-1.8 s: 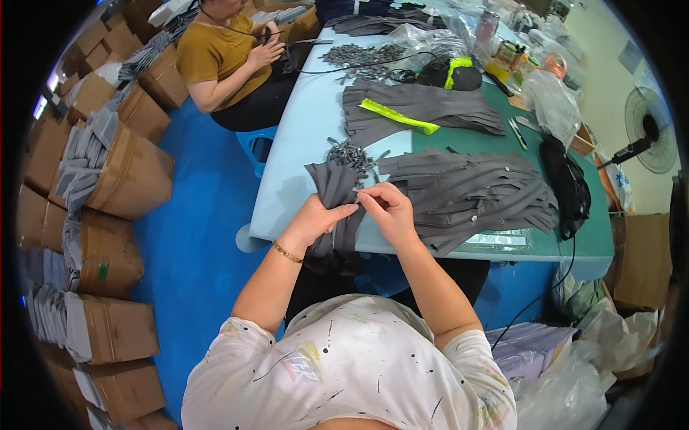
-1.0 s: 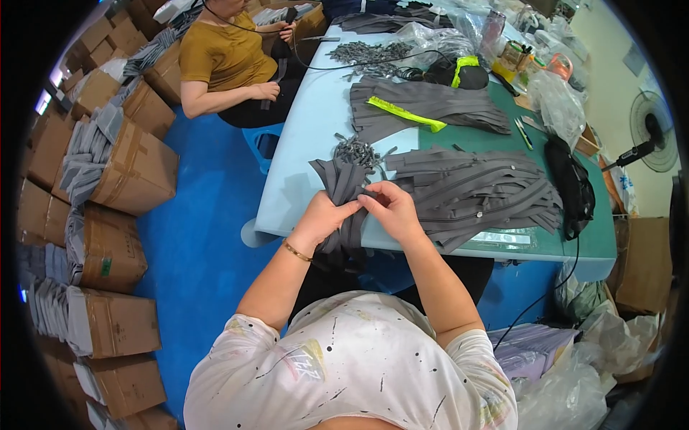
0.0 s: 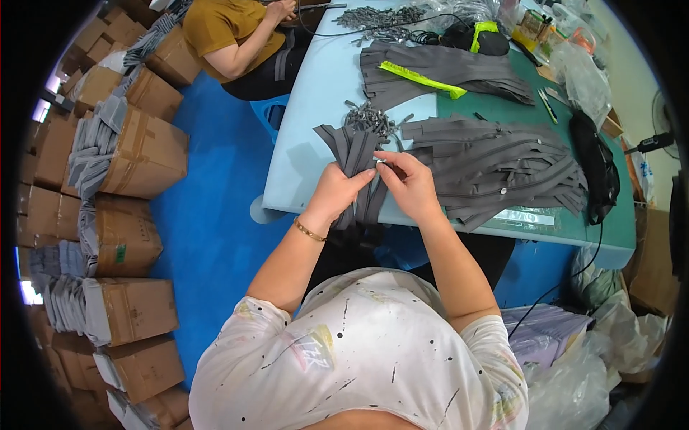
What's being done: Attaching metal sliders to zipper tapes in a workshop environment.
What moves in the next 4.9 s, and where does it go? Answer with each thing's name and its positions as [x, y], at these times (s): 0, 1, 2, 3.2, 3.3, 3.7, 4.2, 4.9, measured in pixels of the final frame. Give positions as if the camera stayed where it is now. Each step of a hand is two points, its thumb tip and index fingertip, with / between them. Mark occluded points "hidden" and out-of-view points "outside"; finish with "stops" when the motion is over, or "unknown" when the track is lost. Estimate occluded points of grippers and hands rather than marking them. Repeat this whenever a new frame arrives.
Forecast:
bundle of gray zipper tapes: [349, 174] [349, 176] [352, 175] [357, 177] [358, 178] [360, 177] [359, 185] [372, 203]
gray zipper tape: [375, 193] [375, 198] [378, 195] [376, 196] [377, 197] [378, 198] [374, 198] [388, 212]
small gray zipper pull tab: [380, 161] [380, 162] [380, 163] [379, 168] [380, 168] [383, 168] [388, 172] [401, 185]
left hand: [373, 171]/[372, 175] [374, 174]/[370, 178] [379, 175]/[373, 182] [380, 179]/[375, 180] [381, 179]/[377, 178] [383, 178]/[378, 176] [385, 185]/[385, 182] [397, 200]/[396, 192]
right hand: [381, 168]/[379, 157] [382, 170]/[378, 155] [382, 171]/[378, 158] [381, 174]/[382, 167] [382, 173]/[383, 165] [385, 172]/[388, 166] [389, 179]/[392, 174] [402, 192]/[404, 185]

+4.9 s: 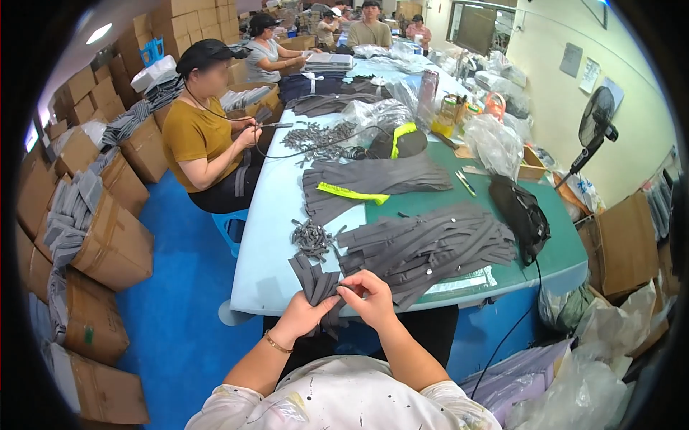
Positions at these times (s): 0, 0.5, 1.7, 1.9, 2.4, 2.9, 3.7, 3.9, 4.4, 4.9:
bundle of gray zipper tapes: [319, 301] [320, 299] [358, 268] [341, 265] [342, 282] [339, 294] [325, 295] [329, 297] [335, 303] [304, 292]
gray zipper tape: [335, 307] [341, 305] [412, 241] [431, 227] [414, 237] hidden hidden hidden hidden hidden
gray zipper tape: hidden hidden hidden hidden hidden [353, 281] [337, 285] [338, 292] [348, 291] [334, 297]
left hand: [338, 296]/[337, 290] [342, 300]/[341, 288] [378, 271]/[375, 258] [365, 258]/[367, 254] [355, 276]/[366, 283] [356, 290]/[364, 291] [343, 293]/[347, 296] [341, 299]/[345, 296] [351, 306]/[356, 309] [312, 281]/[330, 287]
right hand: [342, 290]/[343, 284] [346, 290]/[346, 286] [469, 197]/[464, 197] [507, 187]/[502, 186] [483, 207]/[495, 192] [358, 279]/[359, 267] [342, 284]/[344, 270] [336, 293]/[338, 288] [346, 277]/[346, 271] [359, 272]/[362, 269]

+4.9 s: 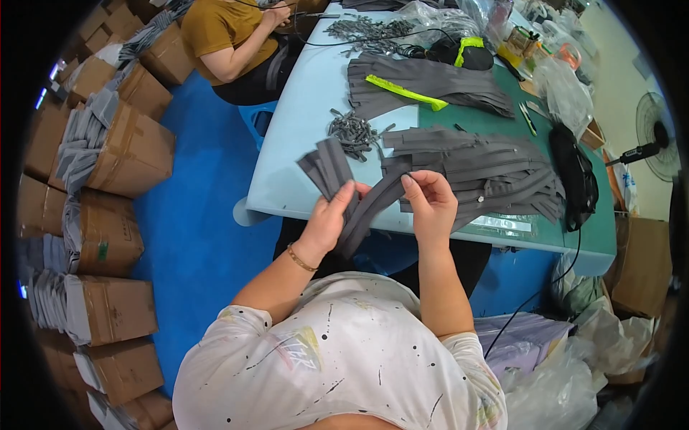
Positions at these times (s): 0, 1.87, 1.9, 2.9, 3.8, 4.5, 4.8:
bundle of gray zipper tapes: [336, 193] [336, 171] [336, 171] [319, 172] [321, 180] stops
gray zipper tape: [370, 204] [362, 202] [363, 202] [359, 197] [353, 204] stops
small gray zipper pull tab: hidden [374, 168] [374, 168] [383, 156] [353, 177] [356, 181] [359, 182]
left hand: [347, 181]/[367, 191] [364, 174]/[368, 173] [365, 176]/[369, 174] [340, 164]/[345, 150] [344, 180]/[348, 167] [344, 184]/[350, 174] [347, 186]/[353, 178]
right hand: [406, 180]/[410, 177] [382, 173]/[378, 161] [382, 174]/[378, 162] [381, 170]/[383, 164] [356, 184]/[365, 174] [358, 188]/[367, 177] [358, 190]/[367, 178]

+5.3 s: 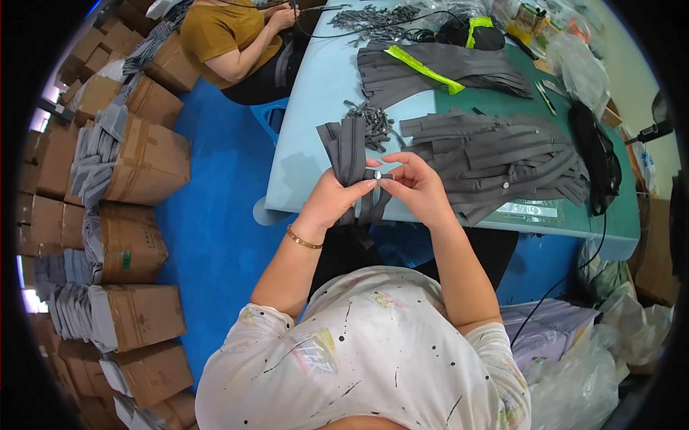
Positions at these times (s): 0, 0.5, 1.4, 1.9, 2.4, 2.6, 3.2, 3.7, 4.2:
bundle of gray zipper tapes: [348, 177] [350, 174] [356, 176] [358, 174] [361, 174] [359, 176] [360, 177] [363, 180] [362, 188]
left hand: [375, 179]/[377, 171] [373, 177]/[370, 175] [381, 182]/[379, 182] [382, 181]/[381, 182] [383, 183]/[380, 184] [380, 183]/[378, 184] [383, 184]/[379, 183] [382, 189]/[381, 182] [379, 193]/[378, 188]

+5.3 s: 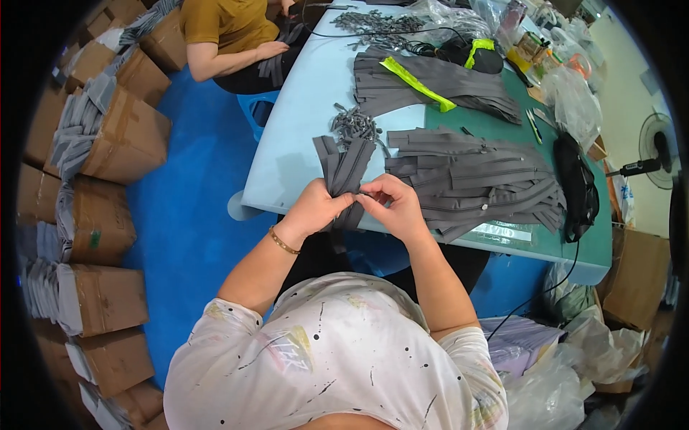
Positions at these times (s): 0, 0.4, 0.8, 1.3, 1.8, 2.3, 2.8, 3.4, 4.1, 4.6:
bundle of gray zipper tapes: [340, 189] [339, 197] [341, 192] [408, 172] [429, 161] [403, 196] [310, 189] [338, 237] [307, 177] [322, 176]
gray zipper tape: [354, 211] [356, 213] [367, 212] [424, 201] [478, 161] hidden hidden hidden hidden hidden
gray zipper tape: hidden hidden hidden hidden hidden [421, 183] [357, 192] [356, 231] [336, 194] [351, 195]
small gray zipper pull tab: [361, 192] [368, 189] [376, 193] [445, 161] hidden hidden hidden hidden hidden hidden
left hand: [359, 199]/[359, 195] [360, 204]/[361, 196] [372, 201]/[370, 193] [439, 181]/[439, 166] [459, 174]/[452, 161] [424, 208]/[430, 209] [323, 175]/[336, 187] [338, 220]/[338, 207] [328, 158]/[336, 161] [347, 165]/[348, 168]
right hand: [362, 199]/[363, 191] [365, 196]/[368, 189] [377, 204]/[378, 195] [446, 173]/[445, 171] [559, 149]/[556, 147] [434, 167]/[438, 156] [415, 162]/[418, 156] [354, 198]/[346, 198] [363, 148]/[364, 141] [365, 163]/[357, 152]

